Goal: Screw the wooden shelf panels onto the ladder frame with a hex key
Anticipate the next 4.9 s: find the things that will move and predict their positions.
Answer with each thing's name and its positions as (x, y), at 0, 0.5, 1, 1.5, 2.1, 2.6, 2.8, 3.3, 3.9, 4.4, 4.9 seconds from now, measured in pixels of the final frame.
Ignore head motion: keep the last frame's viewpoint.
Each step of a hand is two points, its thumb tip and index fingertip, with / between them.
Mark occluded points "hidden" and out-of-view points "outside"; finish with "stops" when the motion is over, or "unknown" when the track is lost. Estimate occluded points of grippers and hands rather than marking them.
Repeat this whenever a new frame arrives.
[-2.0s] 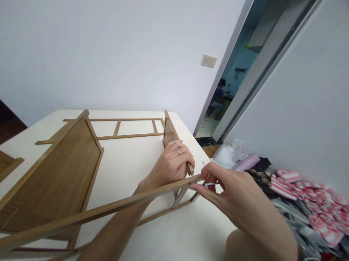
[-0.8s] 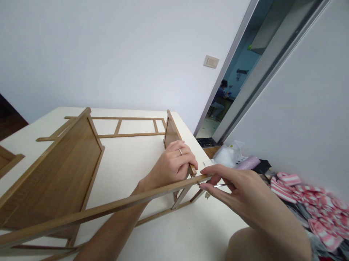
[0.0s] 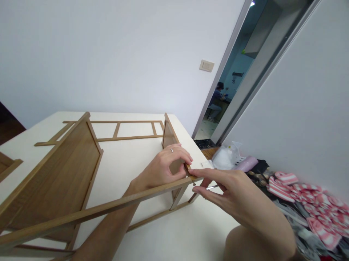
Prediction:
silver hex key: (213, 187) (212, 188) (210, 189) (211, 192) (227, 194) (221, 197) (219, 198) (213, 201) (226, 194) (201, 194) (196, 192)
wooden ladder frame: (115, 206) (109, 206) (106, 206) (93, 209) (95, 208) (88, 208) (89, 206) (89, 206) (92, 208) (97, 205) (95, 206)
wooden shelf panel: (171, 139) (172, 139) (173, 142) (172, 142) (171, 142) (166, 145) (166, 146) (166, 145) (169, 144) (170, 146) (169, 148)
left hand: (182, 164)/(191, 166) (183, 167)/(191, 167) (174, 188)/(195, 162) (188, 186)/(194, 164) (189, 182)/(194, 168) stops
right hand: (197, 186)/(188, 178) (195, 189)/(188, 180) (194, 188)/(189, 181) (197, 189)/(187, 179) (208, 190)/(200, 171) (214, 206)/(211, 211) (219, 216)/(206, 208) (218, 210)/(214, 205) (223, 192)/(227, 187) (199, 194)/(197, 200) (195, 193)/(193, 199)

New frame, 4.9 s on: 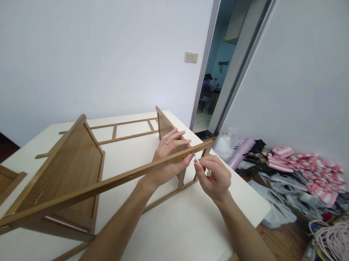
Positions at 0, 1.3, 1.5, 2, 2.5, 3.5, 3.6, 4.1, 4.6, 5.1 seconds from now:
silver hex key: (196, 159) (196, 157) (196, 157) (192, 163) (189, 162) (189, 163) (189, 163) (187, 163) (181, 158) (189, 158)
right hand: (196, 162)/(195, 165) (195, 161)/(193, 164) (195, 159)/(195, 161) (193, 163)/(193, 161) (195, 162)/(194, 159) (188, 169)/(191, 159) (187, 170)/(190, 157) (189, 165)/(189, 159) (189, 163)/(192, 167) (198, 152)/(190, 147)

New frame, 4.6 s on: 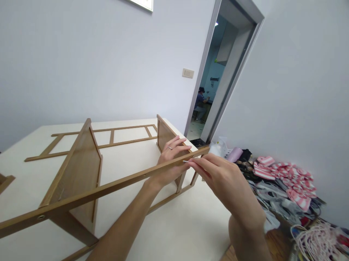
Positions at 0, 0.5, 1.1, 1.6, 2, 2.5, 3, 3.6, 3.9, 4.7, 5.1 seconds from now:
silver hex key: (185, 162) (192, 162) (200, 162) (199, 162) (198, 163) (197, 162) (196, 161) (193, 160) (193, 163) hidden hidden
right hand: (192, 166)/(195, 169) (200, 157)/(193, 153) (202, 161)/(203, 159) (201, 157)/(203, 159) (202, 160)/(200, 160) (201, 163)/(196, 160) (202, 165)/(195, 172) (196, 168)/(195, 171) (195, 169)/(193, 176) stops

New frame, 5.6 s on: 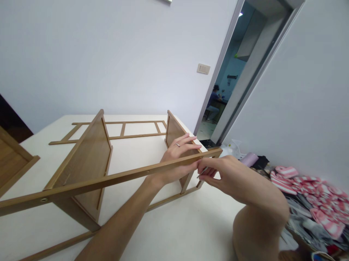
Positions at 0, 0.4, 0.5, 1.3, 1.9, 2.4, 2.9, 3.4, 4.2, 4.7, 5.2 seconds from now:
silver hex key: (200, 173) (198, 173) (197, 173) (192, 166) (198, 167) (204, 163) (207, 162) (211, 165) (207, 165) stops
right hand: (203, 175)/(201, 178) (199, 173)/(199, 177) (198, 172)/(197, 175) (196, 165)/(199, 172) (199, 174)/(192, 171) (196, 162)/(203, 170) (210, 153)/(208, 157) (217, 160)/(221, 168) (205, 170)/(213, 179) (207, 172)/(208, 167) (199, 184)/(203, 185)

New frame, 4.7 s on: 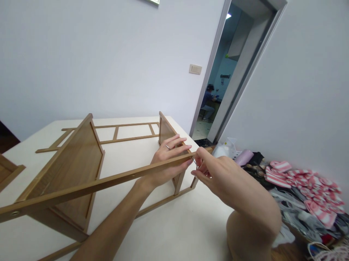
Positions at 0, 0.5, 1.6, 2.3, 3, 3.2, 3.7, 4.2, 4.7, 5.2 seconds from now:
silver hex key: (196, 166) (196, 165) (194, 165) hidden hidden hidden (192, 159) (197, 162) (201, 163) (200, 165)
right hand: (197, 171)/(197, 166) (190, 184)/(193, 184) (195, 183)/(187, 182) (184, 170)/(184, 177) (182, 169)/(187, 178) (184, 168)/(188, 178) (192, 156)/(192, 163) (205, 149)/(202, 154) (208, 152)/(210, 164) (208, 163)/(206, 157)

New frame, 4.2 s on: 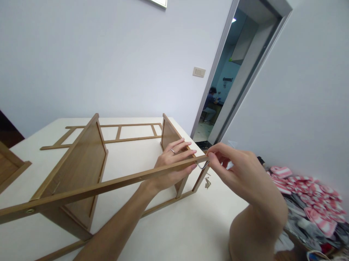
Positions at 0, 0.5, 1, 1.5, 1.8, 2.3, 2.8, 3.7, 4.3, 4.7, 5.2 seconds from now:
silver hex key: (202, 167) (206, 168) (204, 170) (203, 172) (204, 173) (204, 175) (204, 175) (203, 176) (205, 178) (203, 176) (202, 179)
wooden ladder frame: (116, 184) (121, 186) (118, 186) (150, 179) (159, 179) (164, 178) stops
small metal screw: (196, 162) (199, 163) (198, 164) (196, 166) (198, 168) (199, 170) stops
left hand: (194, 163)/(197, 153) (193, 163)/(196, 153) (193, 162)/(197, 152) (195, 169)/(196, 154) (195, 171)/(199, 154) (198, 174)/(195, 157) (195, 165)/(195, 158) (194, 164)/(196, 159) (194, 163)/(196, 159) (193, 165)/(195, 161) (194, 165)/(194, 162)
right hand: (211, 154)/(208, 159) (213, 158)/(215, 169) (213, 169)/(211, 162) (208, 172)/(208, 161) (209, 173)/(208, 162) (208, 174)/(205, 167) (209, 174)/(204, 166) (199, 181)/(195, 174) (204, 178)/(201, 171) (203, 182)/(208, 174) (191, 190)/(187, 181)

